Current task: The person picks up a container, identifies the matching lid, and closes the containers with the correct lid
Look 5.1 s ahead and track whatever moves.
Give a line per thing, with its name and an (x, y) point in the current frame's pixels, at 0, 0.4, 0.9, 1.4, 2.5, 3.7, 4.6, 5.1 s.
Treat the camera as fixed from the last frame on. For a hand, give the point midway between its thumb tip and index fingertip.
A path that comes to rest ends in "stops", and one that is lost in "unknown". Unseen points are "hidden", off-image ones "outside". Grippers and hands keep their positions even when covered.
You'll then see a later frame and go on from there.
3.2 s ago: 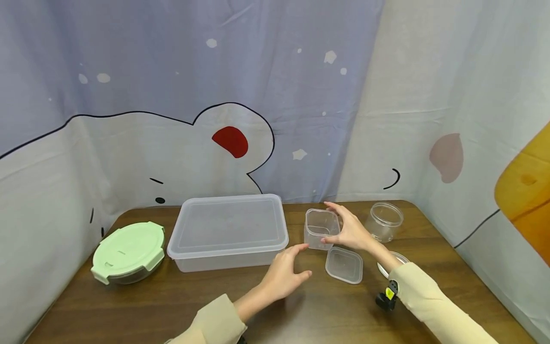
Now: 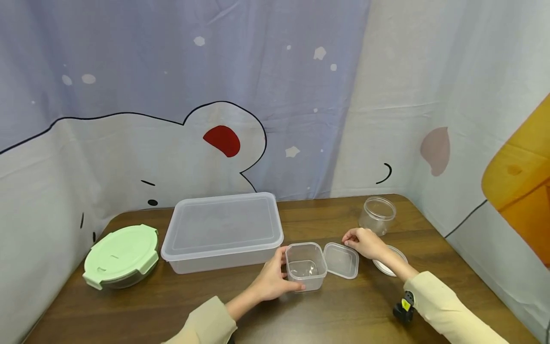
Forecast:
small translucent square lid: (341, 260) (341, 261) (341, 257) (344, 253) (315, 248) (311, 257) stops
right hand: (342, 242) (343, 245) (343, 238) (348, 237) (321, 252) (312, 250) (310, 258) (309, 260)

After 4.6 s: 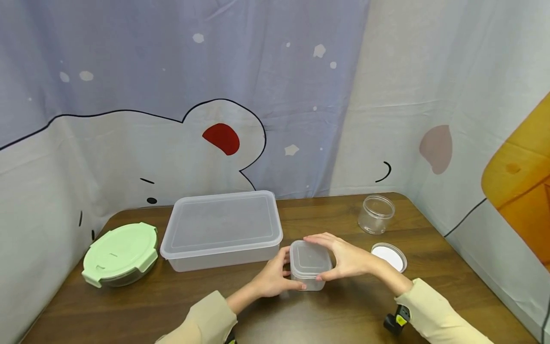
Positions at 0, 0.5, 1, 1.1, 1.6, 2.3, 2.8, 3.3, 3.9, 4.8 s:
right hand: (309, 257) (309, 258) (308, 259) (308, 259) (307, 260) (300, 259) (294, 260) (292, 263) unknown

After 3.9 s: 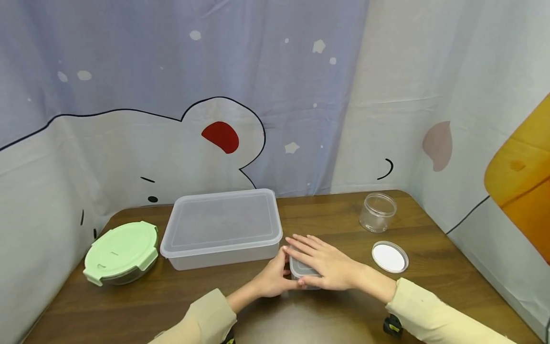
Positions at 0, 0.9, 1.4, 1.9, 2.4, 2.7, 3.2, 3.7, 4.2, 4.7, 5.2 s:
small clear square container: (307, 270) (306, 271) (307, 272) (311, 262) (313, 249) (312, 242) (308, 231) (306, 225) stops
small translucent square lid: (307, 263) (307, 264) (307, 264) (311, 252) (313, 239) (312, 232) (308, 222) (306, 216) stops
left hand: (300, 260) (301, 260) (300, 261) (301, 257) (301, 261) (302, 257) (303, 250) (301, 243) (305, 249) (319, 251) (320, 253)

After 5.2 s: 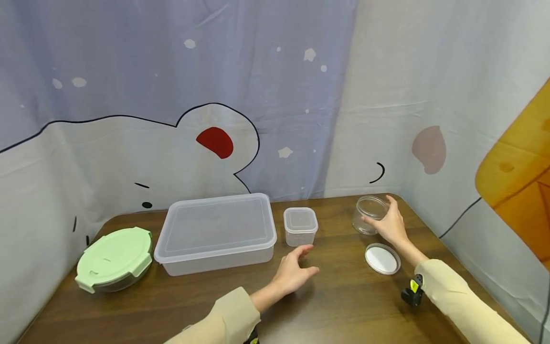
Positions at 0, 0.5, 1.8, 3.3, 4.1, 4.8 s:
clear round jar: (370, 215) (360, 222) (331, 255) (323, 262) stops
right hand: (374, 206) (365, 211) (331, 247) (345, 245) (371, 253) (367, 254)

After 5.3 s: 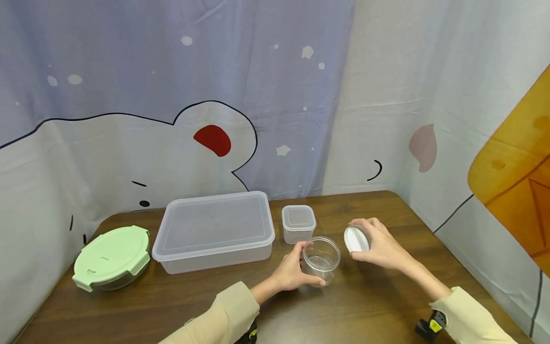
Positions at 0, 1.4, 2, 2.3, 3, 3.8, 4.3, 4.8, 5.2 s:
round white lid with green print: (357, 241) (322, 239) (322, 249) stops
right hand: (349, 239) (327, 243) (325, 253) (322, 249) (312, 250) stops

